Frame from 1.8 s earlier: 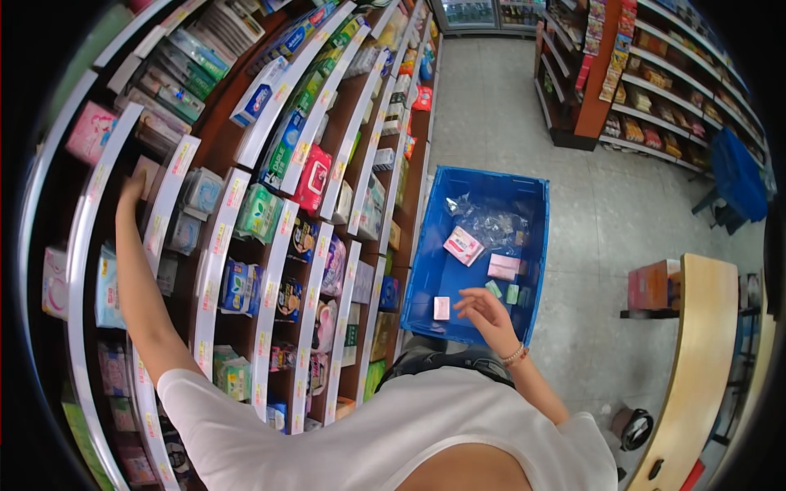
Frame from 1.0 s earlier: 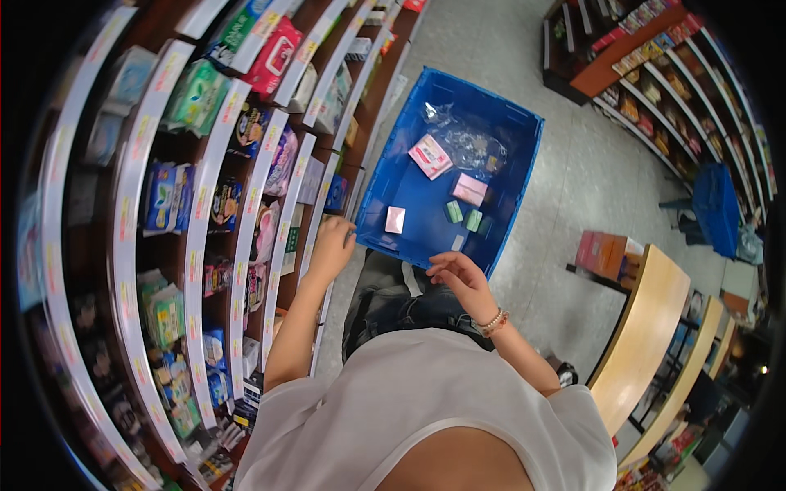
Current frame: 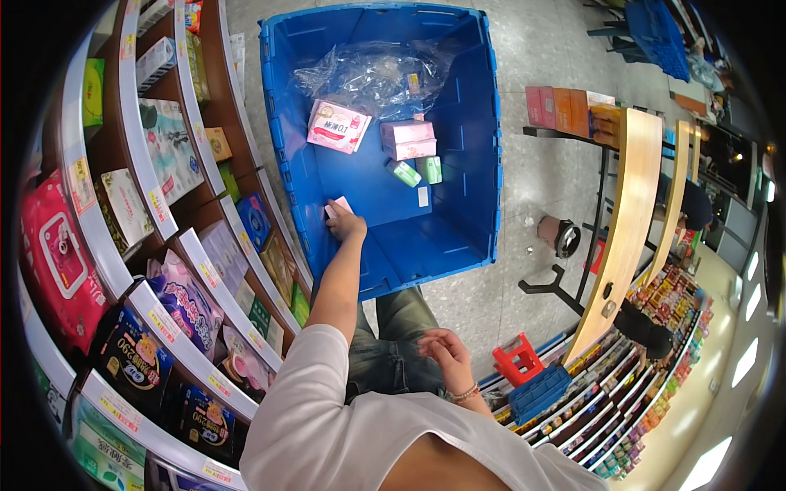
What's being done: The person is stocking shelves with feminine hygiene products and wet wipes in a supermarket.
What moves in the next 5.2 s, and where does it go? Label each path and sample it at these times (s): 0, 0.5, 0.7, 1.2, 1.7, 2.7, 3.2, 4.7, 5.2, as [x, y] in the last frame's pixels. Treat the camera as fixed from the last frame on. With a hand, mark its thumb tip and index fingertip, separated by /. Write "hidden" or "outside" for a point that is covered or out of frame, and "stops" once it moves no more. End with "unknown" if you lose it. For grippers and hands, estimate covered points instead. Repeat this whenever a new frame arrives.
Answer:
small pink box: [339, 209] [378, 191] [418, 226] [589, 390] [601, 412] hidden hidden hidden hidden
left hand: [360, 217]/[328, 199] [357, 191]/[389, 186] [359, 214]/[399, 197] [558, 388]/[552, 326] [562, 408]/[562, 362] unknown
right hand: [434, 343]/[428, 332] [458, 328]/[451, 315] [478, 314]/[473, 296] [549, 375]/[598, 291] [571, 387]/[606, 316] [521, 338]/[506, 336] [521, 311]/[508, 309] [441, 322]/[429, 313] [418, 333]/[408, 324]

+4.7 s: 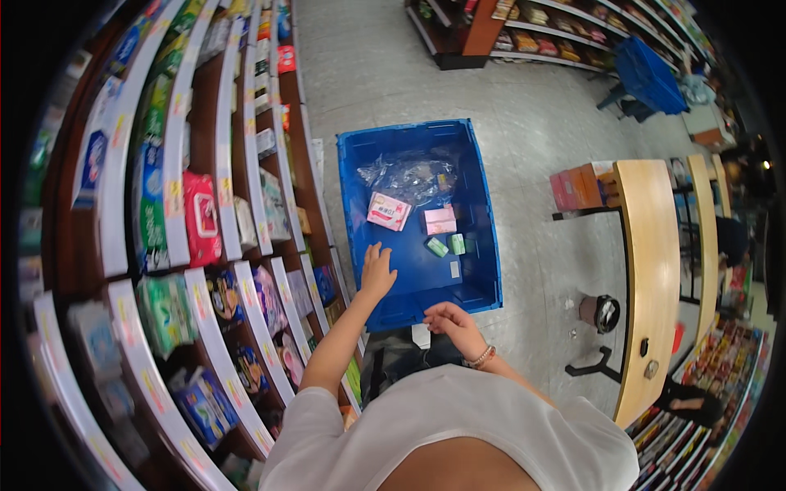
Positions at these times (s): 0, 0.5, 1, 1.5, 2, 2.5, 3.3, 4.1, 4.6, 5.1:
green and white Free mini pack: [437, 247] [437, 247] [437, 247] [438, 245] [451, 247] [431, 249] [421, 288] [438, 393] [434, 464] [423, 469]
green and white Free mini pack: [457, 244] [457, 244] [457, 244] [457, 244] [460, 251] [441, 262] [431, 314] [516, 348] [498, 418] [483, 409]
left hand: [392, 274]/[388, 250] [386, 226]/[394, 210] [392, 215]/[399, 203] [441, 255]/[444, 248] [449, 263]/[451, 261] [435, 275]/[433, 263] [423, 329]/[399, 290] [415, 393]/[363, 380] [417, 442]/[351, 443] [417, 433]/[359, 439]
right hand: [438, 321]/[428, 313] [428, 346]/[422, 341] [423, 356]/[417, 350] [423, 363]/[417, 357] [427, 364]/[421, 358] [436, 363]/[431, 357] [482, 308]/[455, 276] [516, 355]/[475, 270] [515, 392]/[453, 361] [497, 390]/[455, 355]

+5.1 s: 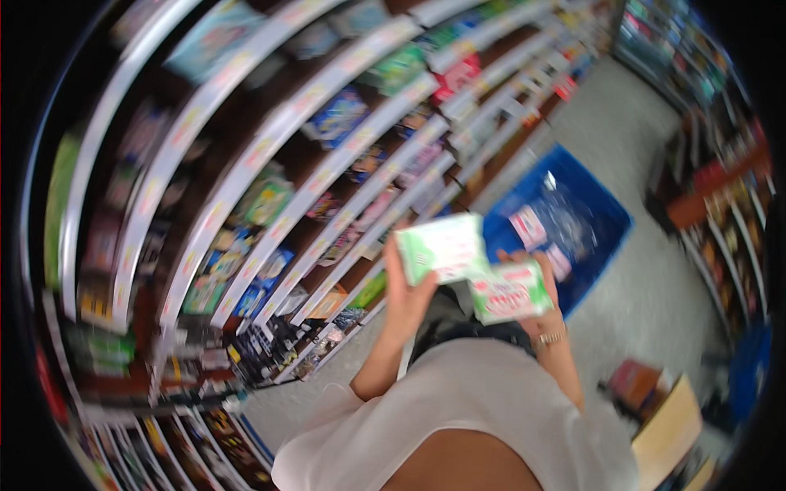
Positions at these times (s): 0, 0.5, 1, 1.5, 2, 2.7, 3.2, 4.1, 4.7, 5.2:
green and white Free mini pack: [441, 249] [441, 257] [444, 267] [432, 284] [436, 281] [441, 288] [443, 271] [454, 277] [461, 274] [425, 282]
green and white Free mini pack: [510, 292] [505, 289] [505, 297] [499, 303] [499, 302] [500, 308] [500, 306] [507, 305] [511, 298] [496, 292]
left hand: [435, 274]/[399, 229] [453, 270]/[414, 221] [460, 275]/[427, 223] [452, 287]/[418, 236] [457, 286]/[424, 234] [465, 293]/[431, 238] [436, 284]/[401, 235] [442, 287]/[432, 258] [452, 307]/[459, 272] [451, 302]/[431, 241]
right hand: [522, 308]/[526, 253] [523, 313]/[518, 246] [526, 316]/[510, 253] [518, 318]/[495, 261] [521, 317]/[497, 262] [521, 324]/[498, 265] [523, 331]/[505, 262] [531, 329]/[518, 258] [536, 317]/[520, 251] [520, 309]/[503, 249]

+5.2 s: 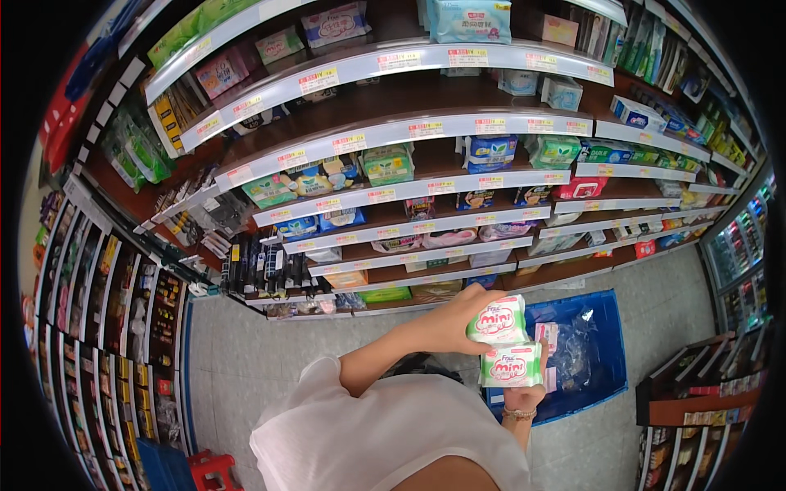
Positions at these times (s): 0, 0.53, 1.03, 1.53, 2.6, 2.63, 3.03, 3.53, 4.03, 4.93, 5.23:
green and white Free mini pack: [496, 320] [291, 91] [276, 47] [285, 46] [233, 56] [233, 56] hidden hidden hidden hidden hidden
green and white Free mini pack: [511, 366] [444, 318] [405, 301] [408, 309] [312, 209] [285, 183] [266, 50] [284, 49] [271, 52] stops
left hand: [487, 349]/[507, 295] [307, 127]/[273, 77] [273, 64]/[272, 34] [283, 55]/[283, 21] [275, 209]/[294, 171] [269, 187]/[284, 148] [255, 52]/[256, 41] [278, 56]/[271, 33] [232, 86]/[223, 64] [392, 312]/[401, 303] [455, 350]/[464, 346]
right hand: [522, 389]/[539, 338] [454, 338]/[465, 287] [412, 325]/[421, 271] [413, 331]/[424, 280] [323, 268]/[355, 213] [326, 266]/[358, 210] [327, 273]/[327, 254] [326, 275]/[321, 263] [316, 276]/[313, 268] [405, 302]/[404, 288] [503, 349]/[506, 339]

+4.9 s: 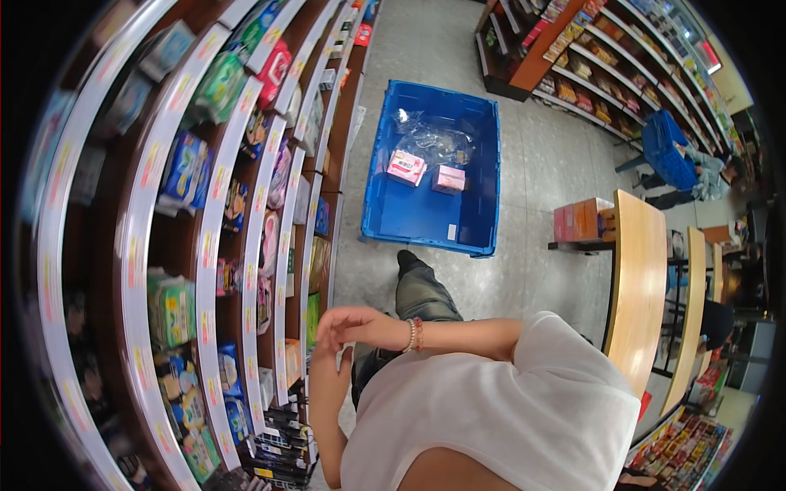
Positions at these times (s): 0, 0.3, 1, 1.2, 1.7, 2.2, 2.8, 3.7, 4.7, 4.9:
pink sanitary pad packs: [448, 179] [448, 179] [447, 191] [446, 193] [420, 167] [339, 298] [364, 441] [369, 434] [382, 435] [373, 426]
left hand: [347, 349]/[337, 336] [405, 287]/[402, 274] [415, 254]/[405, 248] [412, 267]/[403, 260] [420, 293]/[408, 291] [373, 382]/[336, 378] [375, 477]/[344, 450] [381, 459]/[346, 444] [413, 436]/[345, 451] [408, 422]/[341, 433]
right hand: [340, 339]/[323, 338] [410, 222]/[400, 216] [460, 197]/[459, 190] [451, 197]/[450, 195] [435, 169]/[437, 174] [384, 284]/[373, 274] [370, 410]/[368, 406] [376, 411]/[343, 402] [411, 427]/[344, 434] [405, 421]/[332, 432]

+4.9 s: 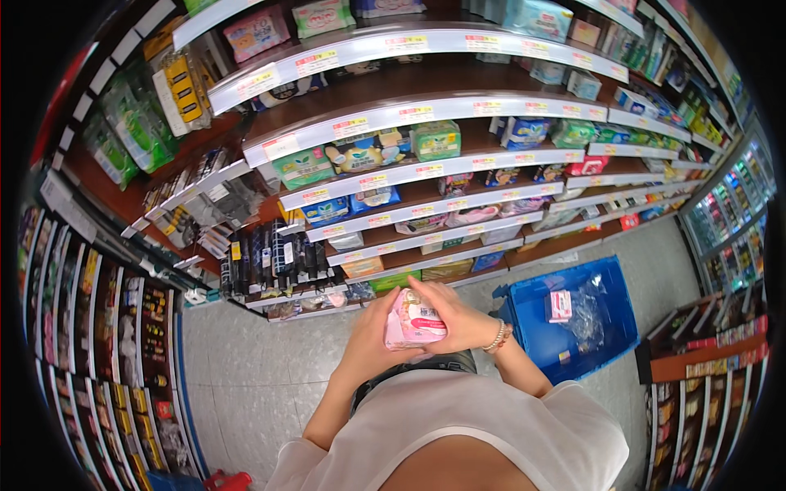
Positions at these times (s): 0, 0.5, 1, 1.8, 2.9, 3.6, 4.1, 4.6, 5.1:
pink sanitary pad packs: [415, 319] [412, 289] [510, 255] [528, 261] [477, 266] [485, 265] [482, 283] [498, 314] [516, 312]
left hand: [422, 353]/[398, 292] [397, 304]/[377, 278] [495, 263]/[458, 225] [522, 273]/[507, 226] [444, 272]/[468, 259] [448, 264]/[479, 256] [447, 269]/[479, 267] [460, 290]/[473, 287] [450, 307]/[468, 299]
right hand: [426, 347]/[414, 277] [505, 249]/[488, 208] [525, 268]/[526, 220] [560, 256]/[545, 235] [594, 265]/[575, 263] [588, 275]/[549, 242] [602, 267]/[582, 299] [594, 278]/[576, 293] [591, 284]/[578, 308]

